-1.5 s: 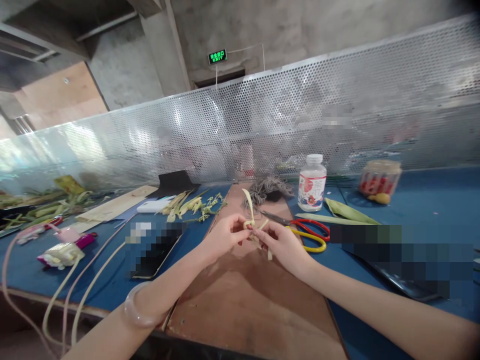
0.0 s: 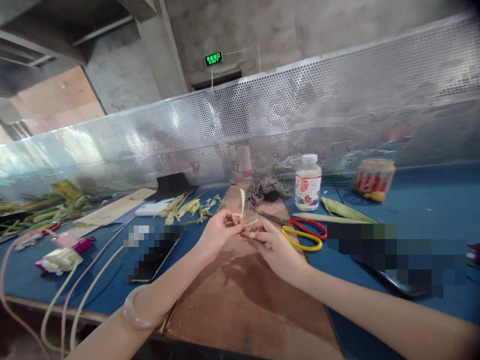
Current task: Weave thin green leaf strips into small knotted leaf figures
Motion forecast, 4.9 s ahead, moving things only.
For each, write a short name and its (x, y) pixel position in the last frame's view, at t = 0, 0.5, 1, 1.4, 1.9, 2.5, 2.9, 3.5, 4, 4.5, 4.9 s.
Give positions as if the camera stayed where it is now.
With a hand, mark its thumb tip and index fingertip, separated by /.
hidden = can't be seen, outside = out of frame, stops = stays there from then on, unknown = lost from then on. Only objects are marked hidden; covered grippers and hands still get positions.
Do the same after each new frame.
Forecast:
pale green leaf strip weave: (242, 222) (248, 226) (250, 231) (250, 231) (248, 230) (247, 223) (247, 224) (248, 225) (252, 230) (249, 227) (245, 222)
left hand: (245, 226)/(238, 223) (253, 239)/(246, 232) (256, 241)/(253, 235) (257, 242)/(253, 233) (257, 238)/(251, 232) (254, 231)/(249, 226) (254, 233)/(249, 228) (255, 234)/(247, 225) (258, 240)/(254, 226) (255, 234)/(248, 224) (252, 229)/(247, 219)
right hand: (248, 238)/(240, 242) (255, 229)/(254, 232) (254, 228)/(258, 227) (256, 225)/(259, 213) (258, 225)/(266, 207) (268, 218)/(270, 213) (255, 233)/(249, 231) (256, 230)/(254, 230) (255, 231)/(257, 217) (264, 219)/(252, 216) (255, 226)/(248, 211)

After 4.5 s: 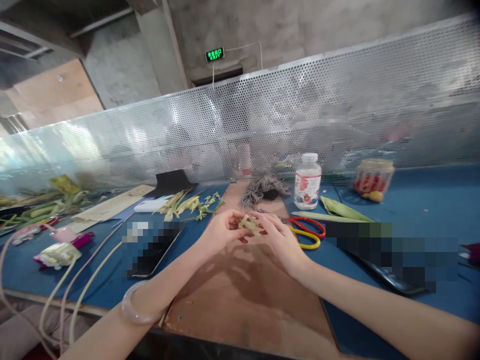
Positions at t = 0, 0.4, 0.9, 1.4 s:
left hand: (255, 232)/(247, 221) (251, 227)/(246, 217) (243, 214)/(247, 219) (239, 213)/(239, 218)
right hand: (263, 217)/(251, 214) (254, 224)/(248, 209) (257, 230)/(248, 209) (256, 239)/(247, 210)

